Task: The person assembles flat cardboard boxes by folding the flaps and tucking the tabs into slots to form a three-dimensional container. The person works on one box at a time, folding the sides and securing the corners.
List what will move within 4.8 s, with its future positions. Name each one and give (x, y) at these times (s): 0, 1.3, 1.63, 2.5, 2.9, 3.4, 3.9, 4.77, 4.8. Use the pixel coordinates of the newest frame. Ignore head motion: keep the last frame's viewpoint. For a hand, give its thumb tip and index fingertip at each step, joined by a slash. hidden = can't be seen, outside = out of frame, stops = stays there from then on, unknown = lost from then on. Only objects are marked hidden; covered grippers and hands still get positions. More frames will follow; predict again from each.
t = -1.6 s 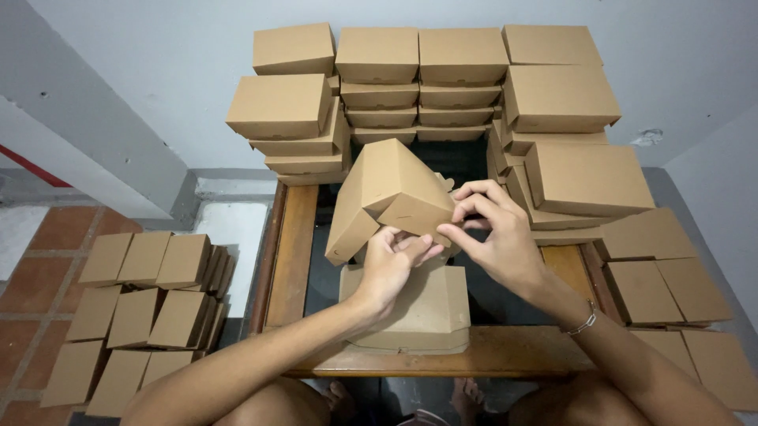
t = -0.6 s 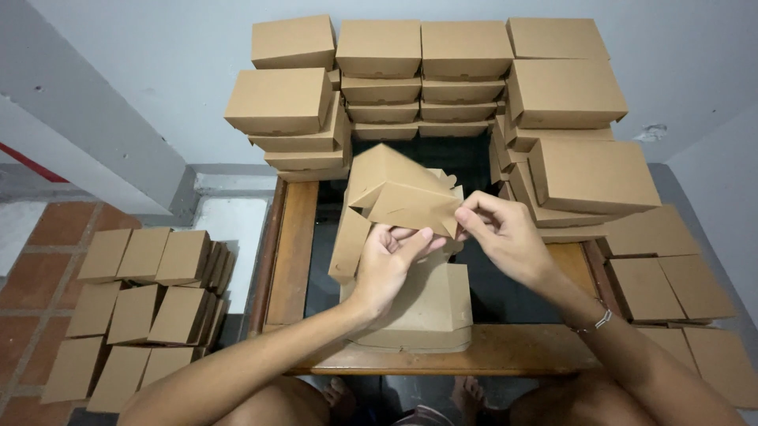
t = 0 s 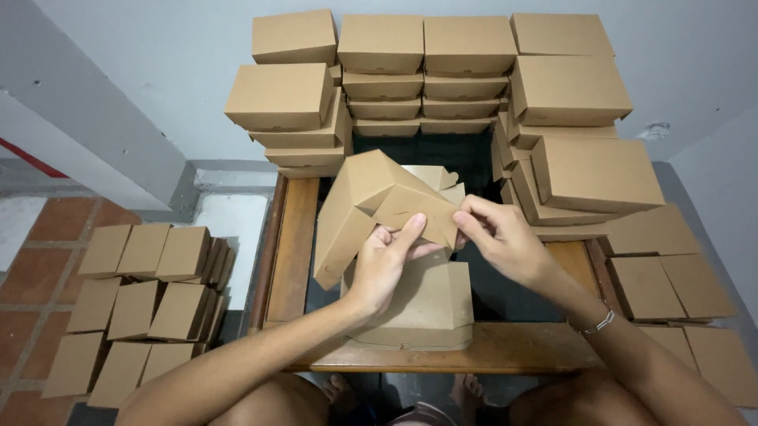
partly folded brown cardboard box: (381, 211) (387, 218) (388, 212) (393, 253) (430, 276) (430, 271) (430, 270) (427, 287) (430, 286)
left hand: (426, 209)/(435, 213) (441, 222)/(447, 215) (429, 218)/(437, 205) (397, 263)/(415, 240) (414, 226)/(431, 228) (424, 225)/(422, 203) (432, 234)/(427, 219) (442, 243)/(446, 224) (444, 248)/(446, 227)
right hand: (453, 212)/(452, 233) (456, 220)/(469, 248) (443, 247)/(467, 251) (476, 199)/(458, 178) (451, 228)/(447, 186) (442, 230)/(424, 202) (443, 228)/(431, 198) (439, 240)/(418, 205) (440, 238)/(420, 203)

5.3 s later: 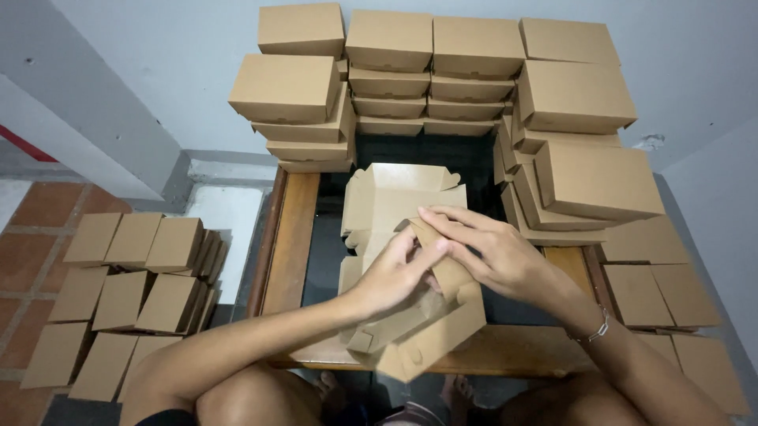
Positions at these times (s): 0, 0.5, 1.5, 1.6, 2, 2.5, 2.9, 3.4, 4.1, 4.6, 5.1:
partly folded brown cardboard box: (431, 296) (399, 259) (404, 208) (411, 210) (421, 210) (425, 215) (424, 216) (424, 215) (427, 224) (429, 226) (420, 220)
left hand: (446, 242)/(451, 238) (450, 261)/(435, 261) (435, 232)/(447, 226) (435, 230)/(443, 232) (449, 237)/(441, 223) (431, 232)/(431, 227) (431, 231)/(430, 231) (443, 239)/(438, 221) (439, 240)/(433, 262) (451, 231)/(439, 256) (440, 243)/(443, 244)
right hand: (444, 242)/(422, 212) (448, 243)/(455, 253) (437, 226)/(442, 220) (441, 225)/(454, 225) (451, 218)/(458, 219) (446, 221)/(455, 220) (447, 217)/(456, 218) (449, 222)/(461, 212) (456, 211)/(449, 204) (438, 228)/(435, 225) (451, 225)/(449, 213)

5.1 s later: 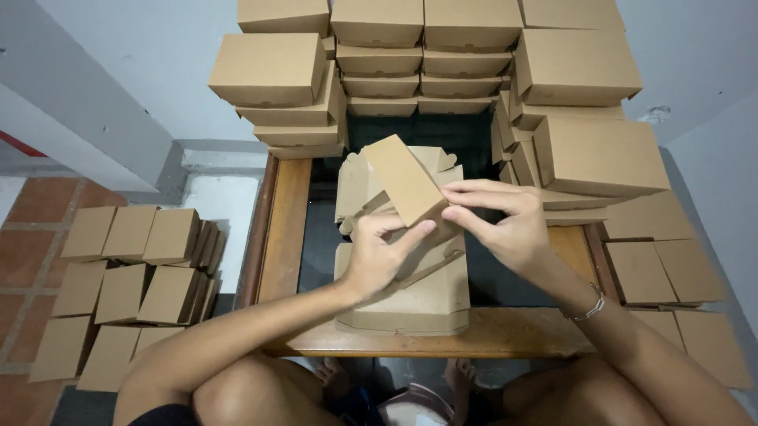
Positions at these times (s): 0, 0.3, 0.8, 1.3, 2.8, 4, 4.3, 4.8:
partly folded brown cardboard box: (412, 204) (417, 219) (421, 225) (445, 244) (390, 239) (397, 169) (399, 193) (406, 180)
left hand: (433, 226)/(437, 228) (443, 230)/(438, 242) (429, 219)/(441, 197) (375, 176)/(391, 156) (408, 190)/(411, 194) (431, 223)/(431, 223) (417, 221)/(423, 227) (421, 216)/(429, 205)
right hand: (444, 208)/(442, 196) (449, 199)/(444, 179) (440, 215)/(444, 164) (489, 176)/(487, 138) (444, 241)/(431, 195) (448, 219)/(450, 204) (444, 208)/(441, 194) (441, 217)/(451, 204)

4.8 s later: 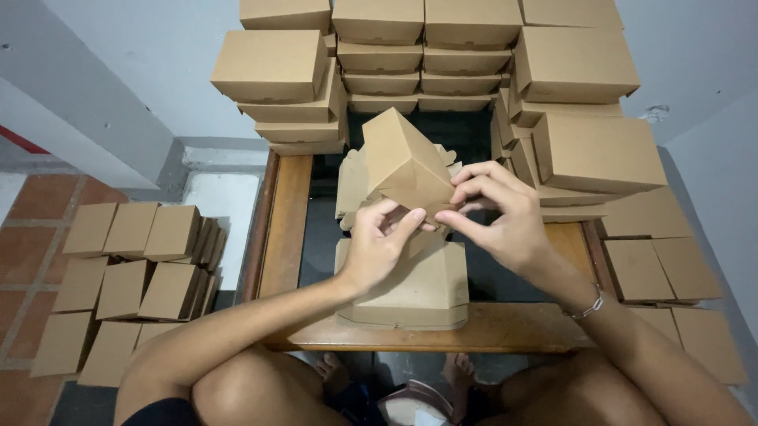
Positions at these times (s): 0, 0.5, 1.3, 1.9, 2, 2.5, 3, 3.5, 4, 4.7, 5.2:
partly folded brown cardboard box: (406, 175) (407, 167) (403, 197) (396, 185) (395, 185) (394, 192) (392, 171) (411, 216) (407, 213) (398, 208) (399, 212)
left hand: (422, 211)/(429, 201) (424, 208)/(434, 199) (418, 197)/(416, 181) (426, 195)/(431, 202) (426, 196)/(429, 203) (418, 201)/(421, 187) (433, 215)/(434, 193) (413, 248)/(437, 238) (449, 233)/(455, 204) (431, 201)/(438, 202) (430, 202)/(420, 186)
right hand: (440, 212)/(451, 199) (440, 203)/(456, 201) (457, 194)/(466, 187) (433, 219)/(448, 226) (435, 215)/(451, 226) (433, 228)/(451, 218) (436, 208)/(459, 223) (469, 177)/(452, 160) (441, 216)/(427, 170) (434, 229)/(423, 187) (444, 218)/(438, 191)

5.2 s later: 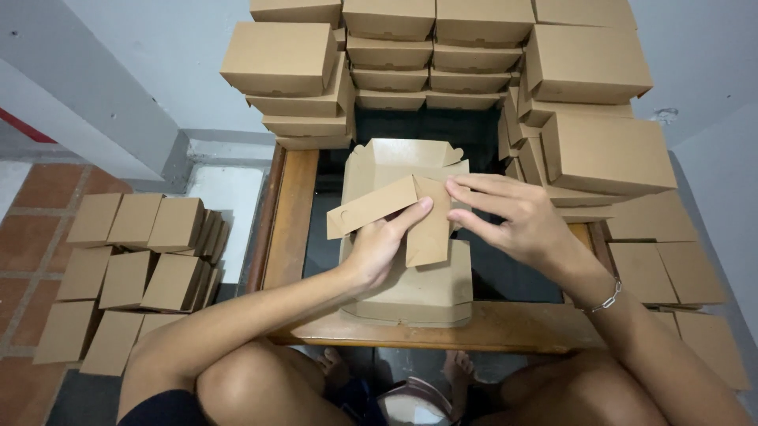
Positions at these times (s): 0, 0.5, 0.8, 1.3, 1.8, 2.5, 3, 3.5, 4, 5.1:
partly folded brown cardboard box: (405, 207) (363, 191) (367, 216) (376, 204) (396, 195) (403, 192) (409, 195) (412, 198) (412, 201) (374, 206)
left hand: (437, 197)/(427, 182) (409, 237)/(419, 218) (422, 238)/(424, 220) (432, 233)/(426, 222) (437, 211)/(445, 218) (434, 197)/(432, 201) (433, 203)/(440, 207) (444, 219)/(450, 220) (441, 218)/(449, 222) (445, 202)/(433, 194)
right hand: (450, 213)/(445, 186) (444, 204)/(440, 217) (445, 211)/(446, 202) (442, 212)/(453, 205) (446, 199)/(455, 194) (447, 199)/(455, 196) (453, 198)/(461, 197) (452, 198)/(464, 192) (462, 183)/(458, 173) (435, 218)/(438, 188)

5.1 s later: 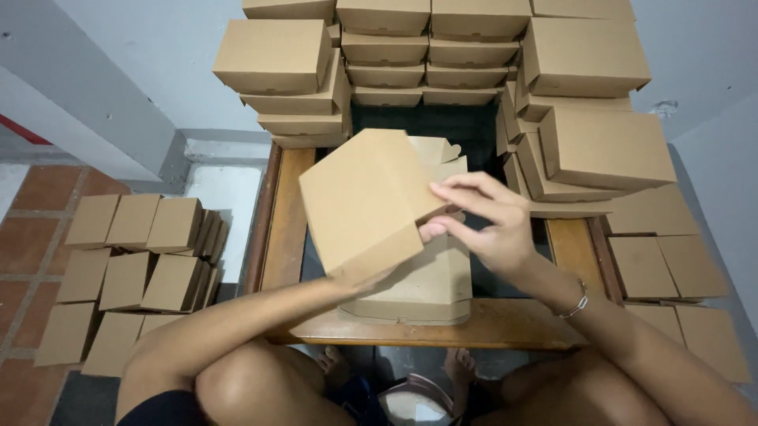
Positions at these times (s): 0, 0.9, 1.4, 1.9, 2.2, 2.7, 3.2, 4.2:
partly folded brown cardboard box: (371, 204) (371, 204) (387, 212) (386, 213) (376, 191) (375, 190) (395, 197) (401, 220)
left hand: (442, 198)/(430, 191) (440, 210)/(437, 200) (421, 193)/(412, 183) (440, 203)/(422, 190) (418, 238)/(424, 229) (392, 279)/(417, 225) (439, 275)/(458, 226) (415, 195)/(411, 186)
right hand: (432, 215)/(434, 185) (434, 207)/(440, 191) (425, 215)/(427, 199) (424, 215)/(423, 195) (449, 245)/(445, 207) (412, 232)/(417, 206) (457, 180)/(456, 164) (451, 188)/(442, 183)

